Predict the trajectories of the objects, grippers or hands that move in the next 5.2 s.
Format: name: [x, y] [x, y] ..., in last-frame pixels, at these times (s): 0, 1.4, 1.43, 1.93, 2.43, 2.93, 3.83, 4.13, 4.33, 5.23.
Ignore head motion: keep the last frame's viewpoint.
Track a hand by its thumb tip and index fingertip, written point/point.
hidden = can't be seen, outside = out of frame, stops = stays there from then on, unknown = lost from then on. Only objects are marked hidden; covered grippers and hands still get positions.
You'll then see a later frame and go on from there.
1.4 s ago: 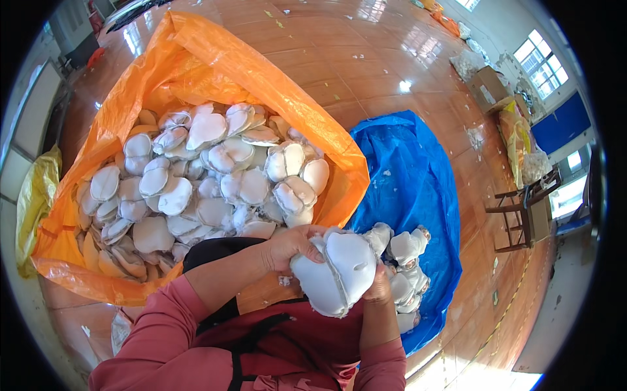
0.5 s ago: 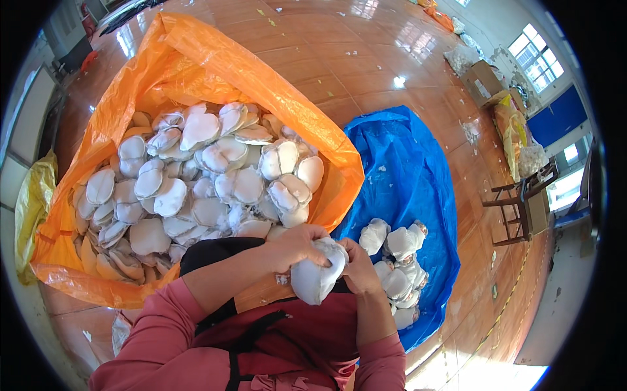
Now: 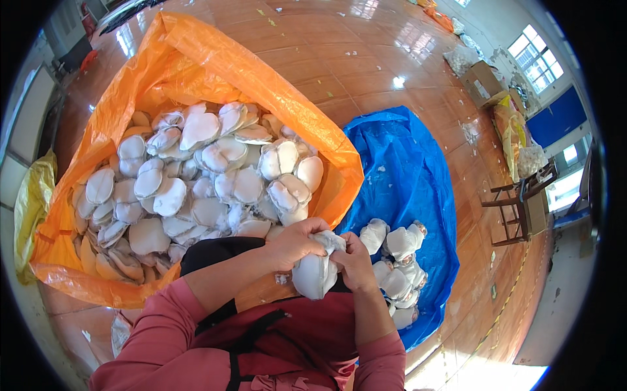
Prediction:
white plush toy skin: [316, 265] [322, 266] [320, 266] [314, 258] [316, 255] [316, 250] [332, 255] [331, 258] [329, 259] [318, 254]
left hand: [324, 253]/[331, 238] [319, 269]/[322, 238] [319, 266]/[321, 235] [315, 239]/[313, 215] [318, 226]/[318, 210] [315, 217]/[313, 205] [331, 240]/[328, 223] [331, 244]/[328, 221] [330, 246]/[327, 222] [323, 232]/[322, 221]
right hand: [329, 253]/[336, 242] [338, 284]/[337, 245] [336, 286]/[335, 244] [321, 276]/[330, 233] [344, 258]/[335, 232] [326, 276]/[336, 223] [347, 252]/[354, 235] [339, 249]/[342, 240] [336, 251]/[335, 245] [330, 262]/[342, 220]

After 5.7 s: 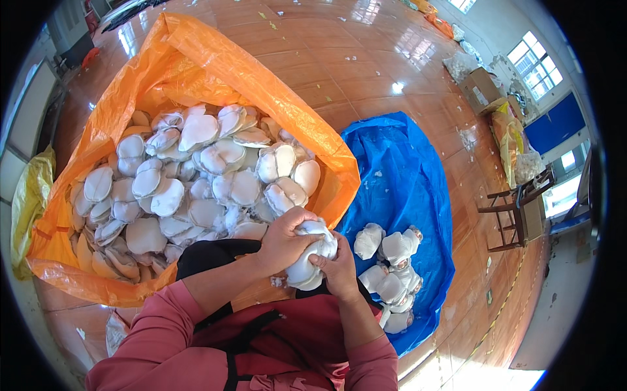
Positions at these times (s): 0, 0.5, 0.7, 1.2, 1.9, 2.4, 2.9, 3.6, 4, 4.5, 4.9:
white plush toy skin: [312, 255] [313, 255] [315, 255] [314, 254] [316, 256] [313, 255] [316, 256] [325, 256] stops
left hand: [316, 236]/[316, 222] [319, 239]/[319, 226] [323, 241]/[320, 227] [322, 233]/[315, 220] [327, 254]/[320, 224] [325, 242]/[315, 220] [319, 238]/[315, 225] [317, 244]/[319, 227] [325, 248]/[321, 230] [324, 247]/[315, 227] [321, 243]/[312, 226]
right hand: [308, 256]/[323, 232] [305, 260]/[322, 235] [308, 262]/[324, 235] [308, 254]/[325, 237] [313, 249]/[323, 238] [309, 253]/[323, 240] [310, 252]/[325, 241] [316, 253]/[333, 241] [323, 254]/[338, 238] [321, 255]/[338, 239] [322, 252]/[333, 241]

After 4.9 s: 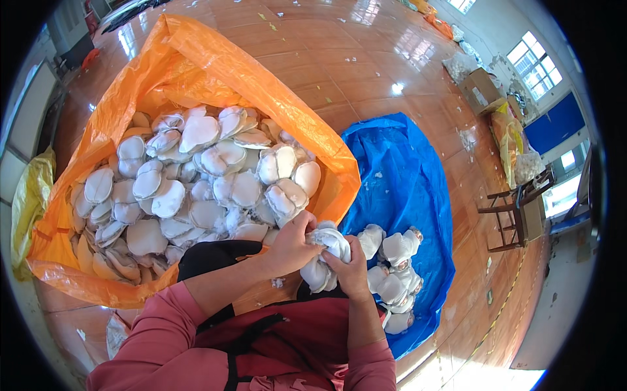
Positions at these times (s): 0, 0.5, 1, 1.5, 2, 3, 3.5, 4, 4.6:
white plush toy skin: [323, 255] [328, 254] [323, 255] [319, 255] [321, 259] [323, 252] [316, 242] [323, 238] [319, 245]
left hand: [322, 244]/[313, 227] [326, 245]/[318, 229] [323, 241]/[315, 232] [311, 237]/[308, 227] [321, 248]/[317, 236] [310, 244]/[315, 232] [307, 229]/[311, 228] [323, 261]/[325, 255] [324, 272]/[329, 266]
right hand: [323, 253]/[334, 242] [327, 248]/[338, 238] [323, 249]/[337, 241] [322, 252]/[330, 239] [326, 249]/[335, 240] [329, 252]/[337, 245] [323, 255]/[329, 244] [340, 243]/[339, 248] [339, 248]/[338, 257]

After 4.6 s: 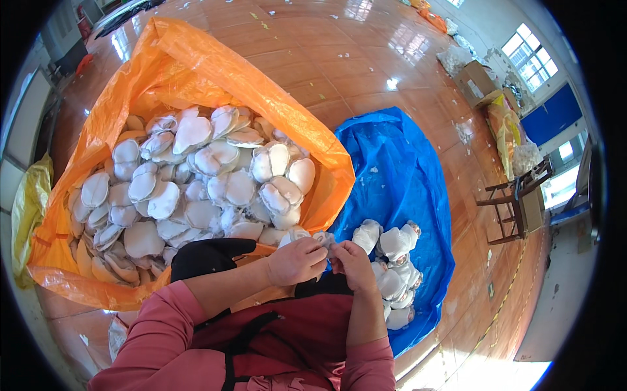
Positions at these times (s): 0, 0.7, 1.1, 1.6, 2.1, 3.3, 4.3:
white plush toy skin: [313, 241] [325, 244] [320, 233] [320, 232] [323, 233] [310, 225] [327, 256]
left hand: [319, 269]/[323, 263] [319, 274]/[330, 221] [321, 251]/[321, 215] [315, 244]/[319, 216] [316, 247]/[317, 212] [302, 233]/[305, 207] [332, 270]/[331, 243]
right hand: [334, 244]/[333, 254] [329, 262]/[339, 265] [321, 251]/[331, 252] [326, 246]/[324, 261] [338, 245]/[335, 262] [317, 234]/[324, 223] [360, 230]/[351, 244]

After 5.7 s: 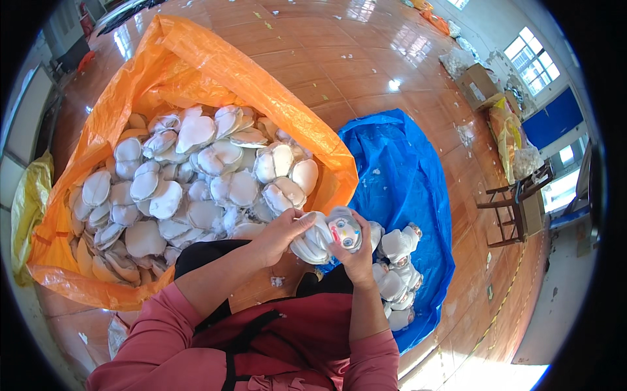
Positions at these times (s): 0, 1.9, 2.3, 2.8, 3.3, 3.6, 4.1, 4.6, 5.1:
white plush toy skin: [327, 236] [344, 260] [335, 259] [332, 264] [325, 264] [329, 265] [318, 267] [316, 266] [343, 257]
left hand: [313, 217]/[311, 219] [333, 278]/[323, 263] [326, 273]/[326, 257] [328, 282]/[326, 267] [325, 254]/[322, 246] [325, 247]/[324, 244] [321, 266]/[316, 253] [315, 259]/[310, 250] [338, 273]/[329, 257]
right hand: [330, 245]/[352, 213] [352, 249]/[367, 235] [337, 248]/[346, 235] [334, 241]/[339, 230] [349, 264]/[347, 227] [337, 260]/[348, 227] [324, 260]/[337, 235] [325, 254]/[337, 235] [346, 239]/[357, 227]

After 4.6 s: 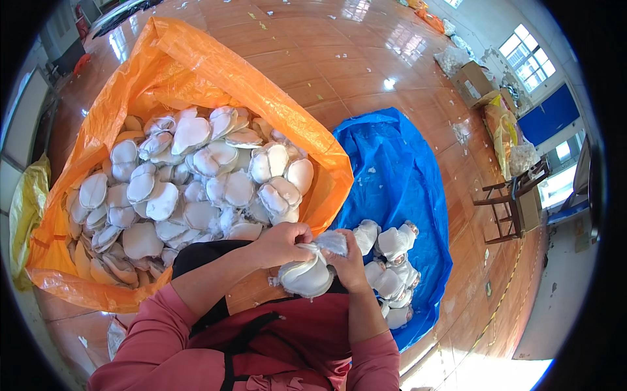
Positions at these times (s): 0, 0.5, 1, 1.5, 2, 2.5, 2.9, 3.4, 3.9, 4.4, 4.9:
white plush toy skin: [311, 265] [337, 255] [339, 246] [329, 236] [324, 235] [332, 234] [335, 240] [329, 249] [335, 250] [336, 251] [336, 265]
left hand: [309, 258]/[304, 249] [333, 271]/[323, 255] [323, 252]/[321, 241] [314, 231]/[308, 222] [307, 221]/[322, 221] [323, 256]/[326, 231] [318, 251]/[322, 238] [310, 241]/[303, 238] [318, 247]/[320, 243] [323, 262]/[332, 248] [325, 274]/[334, 261]
right hand: [319, 252]/[331, 233] [340, 237]/[350, 225] [345, 232]/[360, 223] [344, 227]/[352, 213] [342, 231]/[351, 216] [350, 225]/[357, 220] [350, 231]/[351, 225] [348, 248]/[350, 237] [350, 246]/[353, 237] [348, 239]/[352, 232] [354, 230]/[350, 229]

